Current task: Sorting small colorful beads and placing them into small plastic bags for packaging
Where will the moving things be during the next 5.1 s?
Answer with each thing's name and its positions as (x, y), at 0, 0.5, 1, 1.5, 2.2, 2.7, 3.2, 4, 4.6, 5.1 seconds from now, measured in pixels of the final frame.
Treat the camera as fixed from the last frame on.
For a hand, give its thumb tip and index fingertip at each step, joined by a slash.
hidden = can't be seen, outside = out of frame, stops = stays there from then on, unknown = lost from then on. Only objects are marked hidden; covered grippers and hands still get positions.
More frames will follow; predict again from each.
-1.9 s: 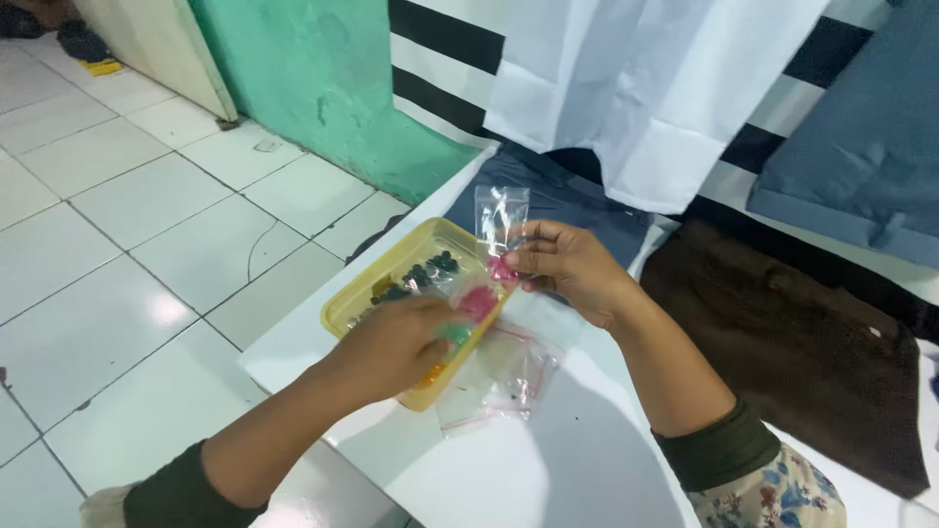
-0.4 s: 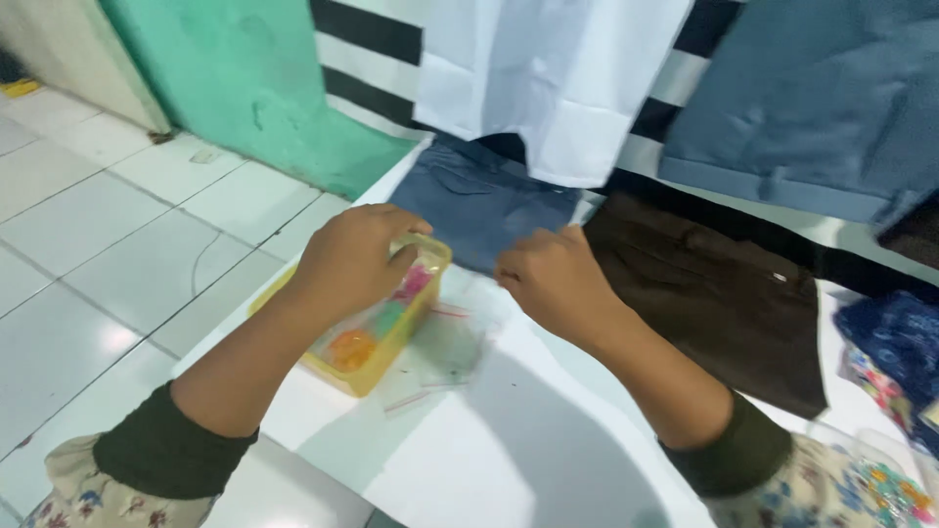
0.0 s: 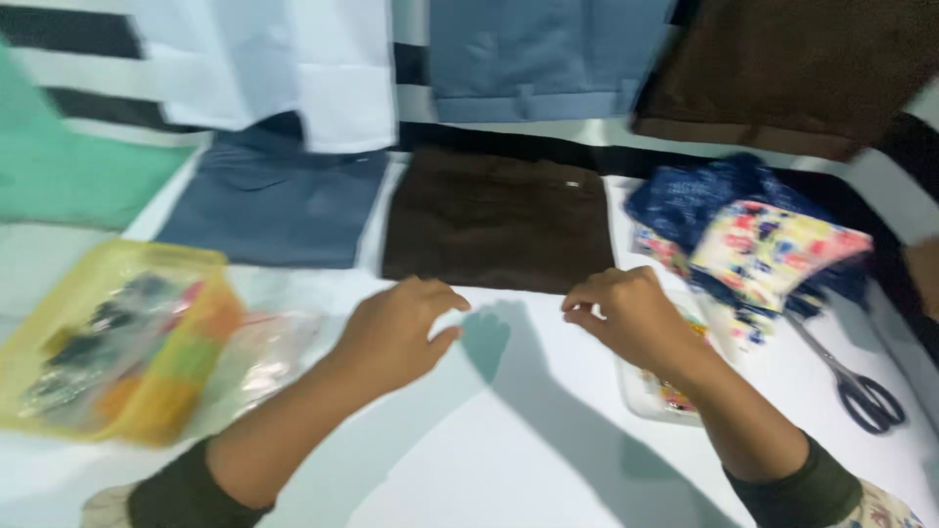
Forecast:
teal bead: hidden hidden hidden hidden (536, 340) (517, 335) stops
teal bead: hidden hidden hidden hidden (603, 321) (523, 336) stops
left hand: (451, 333)/(461, 312) (659, 353)/(666, 336) (672, 337)/(676, 335) (679, 335)/(682, 331) (536, 347)/(539, 337) (517, 345)/(518, 336) (601, 349)/(616, 330) (669, 320)/(668, 326) stops
right hand: (568, 315)/(569, 307) (722, 342)/(713, 338) (707, 342)/(700, 338) (706, 347)/(703, 342) (611, 328)/(618, 313) (535, 343)/(531, 333) (681, 301)/(677, 288) (700, 335)/(692, 331) (697, 339)/(696, 337) (699, 338)/(702, 337)

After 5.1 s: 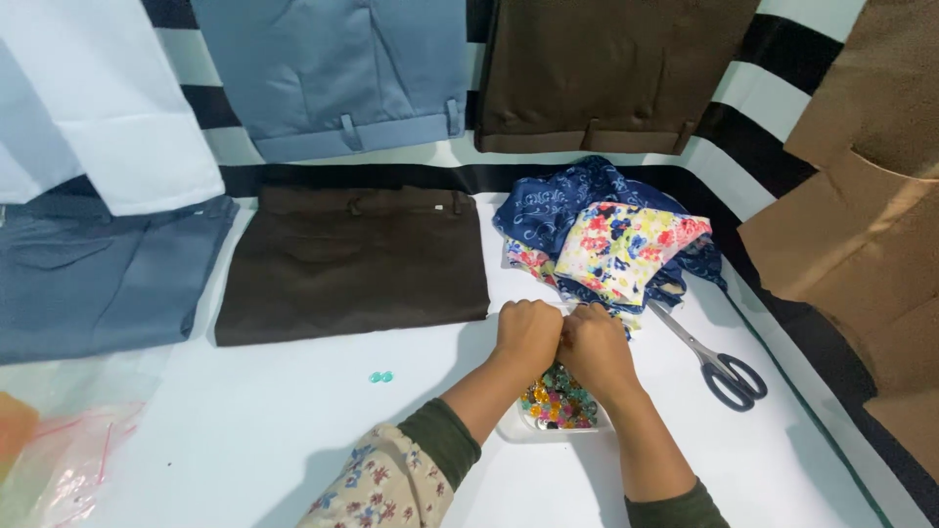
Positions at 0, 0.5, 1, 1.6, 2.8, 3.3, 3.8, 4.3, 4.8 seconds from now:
left hand: (540, 332)/(540, 339) (536, 326)/(539, 321) (360, 388)/(356, 379) (360, 401)/(366, 393) (531, 348)/(527, 349) (523, 341)/(527, 341) (526, 333)/(536, 332) (529, 324)/(538, 306) (355, 386)/(350, 358)
right hand: (563, 343)/(567, 341) (560, 334)/(563, 326) (400, 399)/(397, 389) (387, 401)/(382, 396) (560, 364)/(549, 357) (555, 371)/(549, 362) (557, 366)/(551, 357) (559, 359)/(554, 345) (416, 415)/(417, 404)

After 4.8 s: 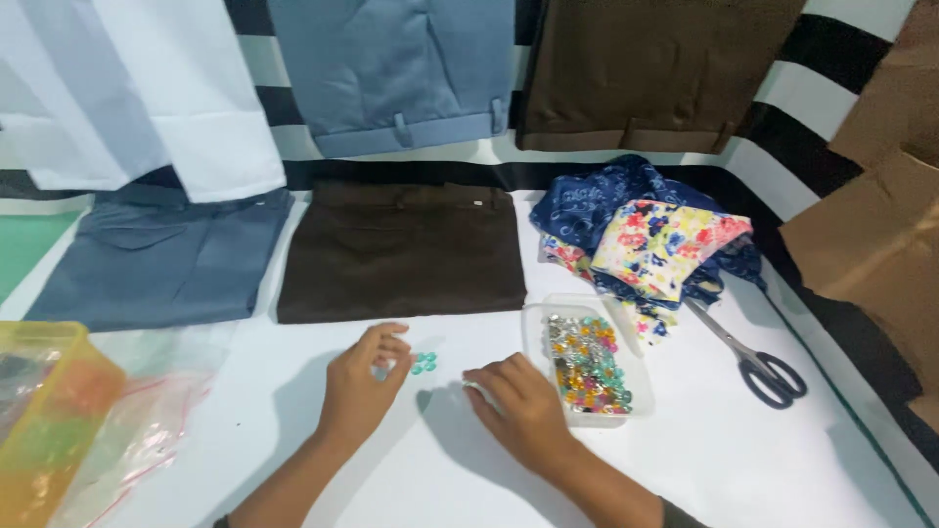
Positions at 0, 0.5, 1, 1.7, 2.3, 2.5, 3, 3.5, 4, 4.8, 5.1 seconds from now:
left hand: (407, 359)/(404, 333) (408, 373)/(396, 374) (413, 384)/(398, 380) (461, 380)/(464, 370) (576, 353)/(574, 354) (575, 350)/(571, 352) (583, 354)/(581, 357) (583, 350)/(582, 351) (553, 333)/(553, 330) (409, 393)/(413, 392) (414, 400)/(414, 393)
right hand: (466, 385)/(468, 374) (431, 387)/(427, 369) (436, 385)/(432, 377) (529, 351)/(523, 331) (609, 372)/(600, 362) (609, 374)/(599, 365) (608, 370)/(603, 361) (615, 361)/(603, 348) (604, 351)/(600, 335) (428, 399)/(432, 382) (430, 397)/(435, 385)

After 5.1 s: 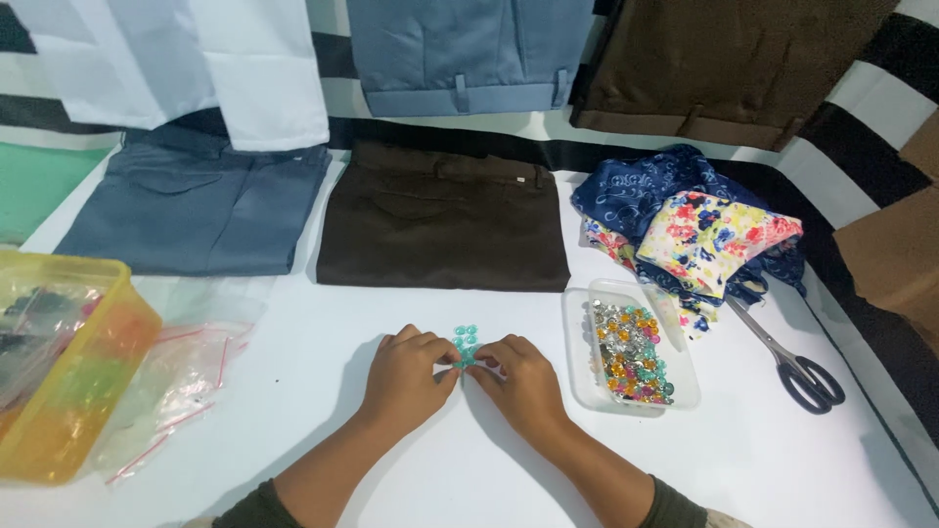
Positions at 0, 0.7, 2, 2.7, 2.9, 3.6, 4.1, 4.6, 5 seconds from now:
small clear zip bag: hidden hidden (233, 341) (397, 288) (406, 298) (399, 311) stops
left hand: (455, 371)/(457, 363) (194, 406)/(201, 365) (221, 323)/(215, 331) (418, 308)/(397, 303) (408, 307)/(407, 309) (395, 315)/(388, 320) (430, 346)/(411, 289) (422, 333)/(409, 287) (413, 324)/(405, 286)
right hand: (472, 369)/(478, 358) (297, 380)/(279, 372) (233, 377)/(266, 308) (414, 301)/(397, 280) (423, 309)/(406, 289) (401, 307)/(399, 310) (409, 327)/(411, 313) (412, 320)/(405, 309) (403, 313)/(385, 313)

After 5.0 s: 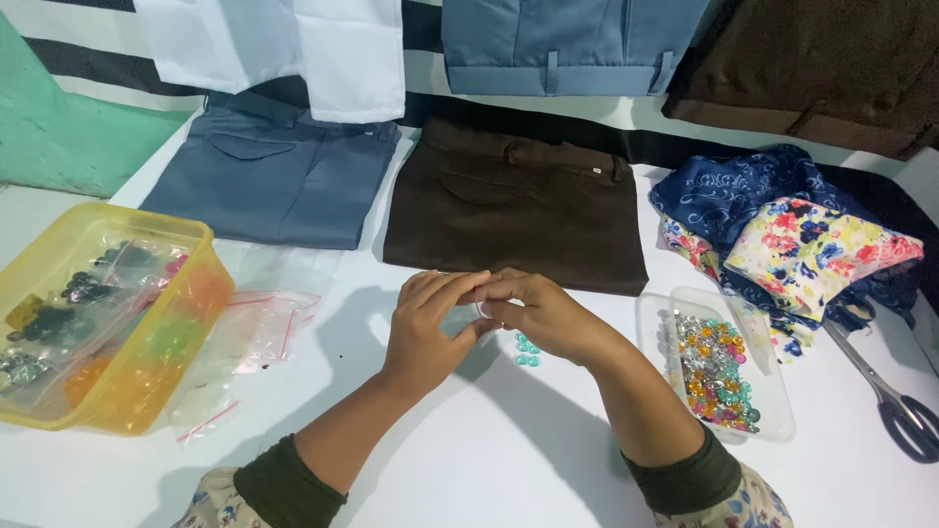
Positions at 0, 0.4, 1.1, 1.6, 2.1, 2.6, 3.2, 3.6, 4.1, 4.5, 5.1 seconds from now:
teal bead: (524, 330) (524, 330) (524, 330) (524, 330) (524, 330) (511, 319) (493, 304) hidden hidden hidden hidden
teal bead: (537, 327) (537, 327) (533, 328) (493, 297) hidden hidden hidden hidden hidden hidden hidden
teal bead: (521, 340) (521, 340) (521, 340) (521, 340) (521, 340) (521, 340) (521, 340) (521, 340) (526, 336) (516, 298) hidden
left hand: (488, 317)/(488, 277) (494, 322)/(485, 285) (501, 323)/(488, 287) stops
right hand: (484, 306)/(462, 303) (525, 304)/(520, 297) (533, 322)/(532, 322) (508, 300)/(502, 289) (537, 304)/(535, 302) (543, 315)/(546, 315) (508, 307)/(504, 298) (523, 303)/(523, 301) (531, 332)/(534, 333) (527, 305)/(529, 303) (533, 329)/(530, 332)

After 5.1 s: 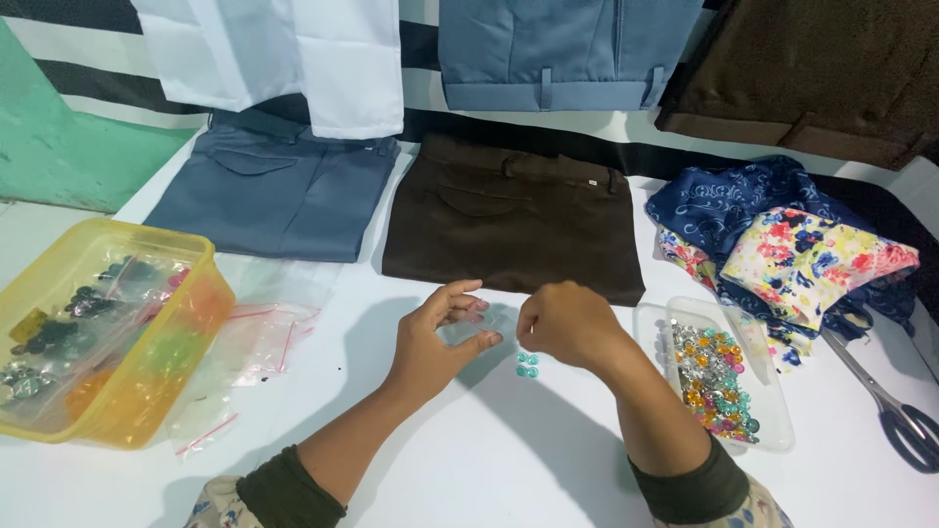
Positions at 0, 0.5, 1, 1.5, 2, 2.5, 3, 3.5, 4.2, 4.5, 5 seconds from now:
teal bead: (533, 347) (533, 347) (533, 347) (533, 347) (534, 347) (497, 316) hidden hidden hidden hidden hidden
teal bead: (522, 358) (522, 358) (500, 315) hidden hidden hidden hidden hidden hidden hidden hidden
teal bead: (522, 371) (522, 371) (522, 371) (522, 371) (522, 371) (522, 371) (522, 371) (520, 369) (497, 322) hidden hidden
left hand: (498, 340)/(480, 287) (499, 340)/(481, 287) (504, 348)/(485, 289) (505, 347)/(485, 290) (504, 348)/(485, 289) (502, 349)/(484, 290) (504, 345)/(484, 289) (500, 345)/(484, 291) (509, 356)/(492, 293) stops
right hand: (529, 340)/(526, 343) (533, 346)/(529, 353) (514, 325)/(513, 319) (544, 334)/(545, 336) (542, 341)/(541, 341) (506, 325)/(510, 315) (529, 355)/(530, 358) (531, 359)/(528, 364) (507, 324)/(512, 321) (516, 320)/(514, 314) (546, 350)/(544, 349)

